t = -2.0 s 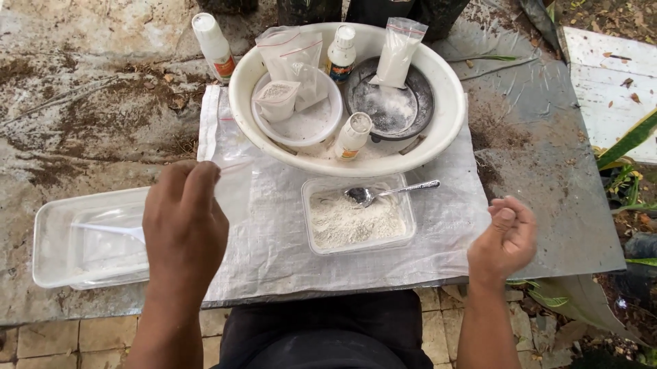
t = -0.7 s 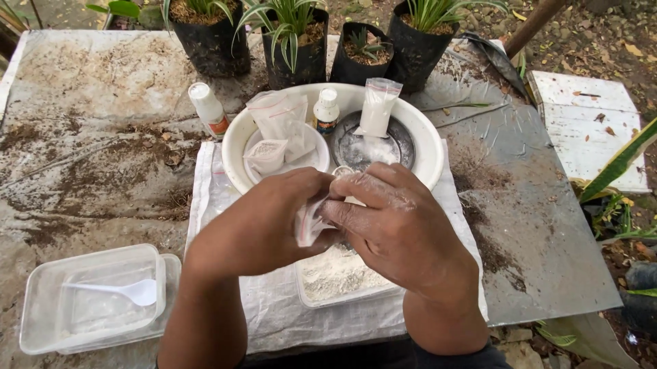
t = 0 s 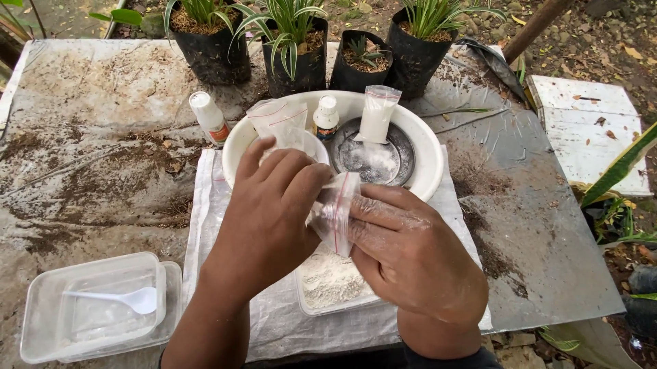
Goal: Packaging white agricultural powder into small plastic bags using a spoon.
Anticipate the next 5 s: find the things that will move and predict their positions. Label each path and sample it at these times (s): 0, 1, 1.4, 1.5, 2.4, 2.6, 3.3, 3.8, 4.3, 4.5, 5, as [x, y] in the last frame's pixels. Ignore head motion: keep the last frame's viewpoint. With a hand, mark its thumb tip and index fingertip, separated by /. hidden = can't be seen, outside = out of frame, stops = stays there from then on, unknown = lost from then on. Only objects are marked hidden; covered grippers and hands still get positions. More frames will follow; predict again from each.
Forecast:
small clear zip bag: [335, 212] [360, 242] [357, 253] [351, 260] [280, 266] [280, 266] [282, 270] [284, 272] [290, 274] [290, 273] [284, 268]
metal spoon: [421, 248] [421, 248] [421, 248] [421, 248] [378, 244] [371, 251] [353, 252] [368, 250] [340, 263] [294, 281] [357, 254]
left hand: [323, 200]/[326, 178] [352, 213]/[362, 208] [346, 217]/[349, 229] [347, 231]/[351, 238] [295, 276]/[294, 248] [296, 277]/[295, 248] [299, 277]/[299, 248] [299, 280]/[300, 245] [306, 282]/[303, 240] [307, 285]/[303, 242] [297, 280]/[297, 239]
right hand: [347, 234]/[329, 226] [300, 315]/[327, 199] [299, 317]/[321, 236] [295, 325]/[316, 238] [410, 235]/[411, 232] [396, 245]/[393, 243] [374, 243]/[370, 248] [408, 239]/[396, 244] [366, 262]/[365, 263] [303, 301]/[301, 292] [382, 257]/[376, 258]

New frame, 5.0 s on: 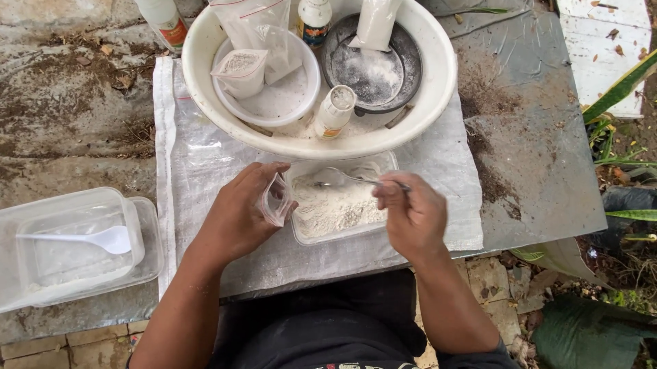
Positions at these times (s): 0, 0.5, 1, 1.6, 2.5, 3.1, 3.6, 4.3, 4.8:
metal spoon: [359, 181] [339, 185] [376, 182] [356, 204] [361, 185] [368, 183] [301, 214] [343, 180] [369, 177]
right hand: [387, 184]/[379, 185] [367, 177]/[355, 186] [433, 171]/[415, 176] [403, 216]/[385, 211] [388, 191]/[376, 194] [408, 173]/[394, 177] [328, 217]/[322, 216] [371, 178]/[362, 180] [423, 162]/[406, 167]

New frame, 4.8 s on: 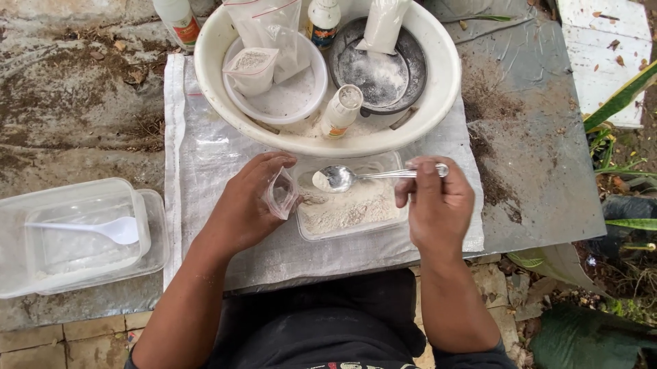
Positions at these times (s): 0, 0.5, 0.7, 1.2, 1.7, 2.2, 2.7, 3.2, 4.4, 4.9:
metal spoon: [376, 175] [325, 204] [374, 187] [348, 186] [376, 179] [350, 192] [344, 198] [355, 189] [381, 195] [337, 186]
right hand: [430, 162]/[412, 166] [361, 217]/[344, 216] [418, 193]/[399, 194] [380, 177]/[367, 183] [435, 165]/[415, 171] [391, 203]/[375, 205] [365, 192]/[359, 191] [367, 195]/[359, 194] [396, 217]/[391, 213] [357, 209]/[349, 209]

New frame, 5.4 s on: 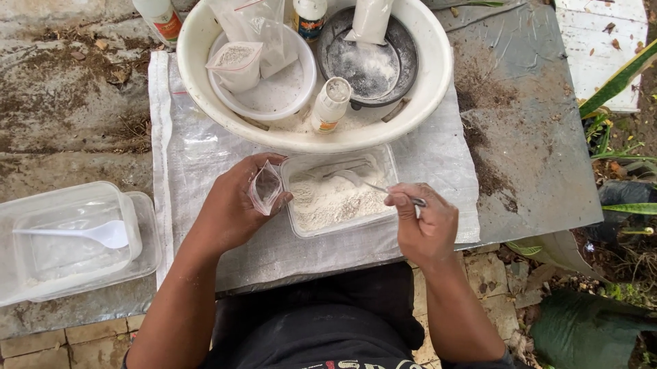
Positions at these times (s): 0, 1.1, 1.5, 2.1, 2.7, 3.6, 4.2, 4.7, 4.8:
metal spoon: [375, 188] [344, 178] [355, 177] [296, 200] [335, 185] [325, 186] [342, 179] [349, 175] [359, 173]
right hand: [397, 193]/[387, 197] [366, 174]/[358, 178] [383, 170]/[370, 175] [302, 208]/[304, 203] [355, 186]/[352, 189] [337, 189]/[337, 187] [360, 181]/[356, 188] [375, 168]/[366, 173] [393, 166]/[383, 169]

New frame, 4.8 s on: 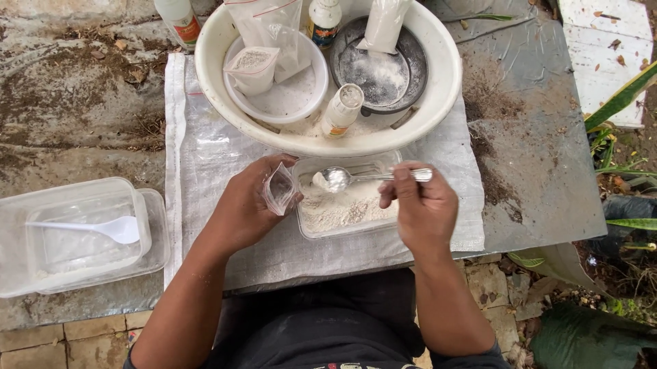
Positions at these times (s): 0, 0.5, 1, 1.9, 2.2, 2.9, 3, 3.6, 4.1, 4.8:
metal spoon: [370, 177] [301, 203] [358, 182] [345, 183] [336, 190] [339, 178] [343, 176] [380, 174] [302, 194] [349, 178]
right hand: [403, 171]/[393, 174] [317, 202]/[316, 200] [382, 180]/[376, 184] [368, 180]/[365, 182] [360, 201]/[354, 200] [360, 172]/[352, 176] [363, 170]/[354, 177] [419, 158]/[407, 160] [323, 204]/[315, 203] [369, 167]/[361, 177]

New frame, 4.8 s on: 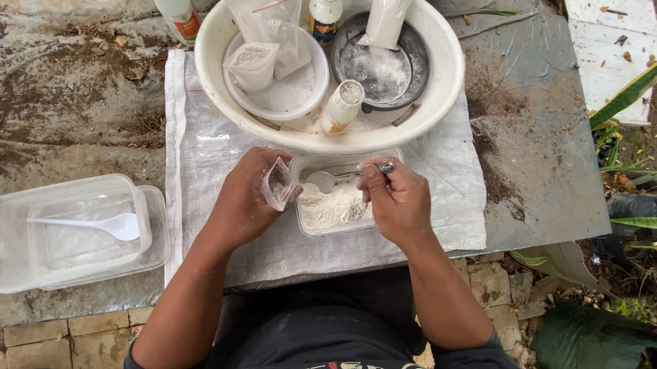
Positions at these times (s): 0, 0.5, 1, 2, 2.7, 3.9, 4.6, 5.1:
metal spoon: [349, 175] [376, 168] [335, 183] [366, 168] [375, 174] [311, 184] [345, 179] [376, 165]
right hand: [369, 164]/[361, 174] [416, 154]/[400, 160] [360, 188]/[353, 186] [400, 155]/[386, 161] [399, 173]/[389, 177] [331, 192]/[324, 192] [362, 170]/[356, 183] [417, 144]/[404, 151]

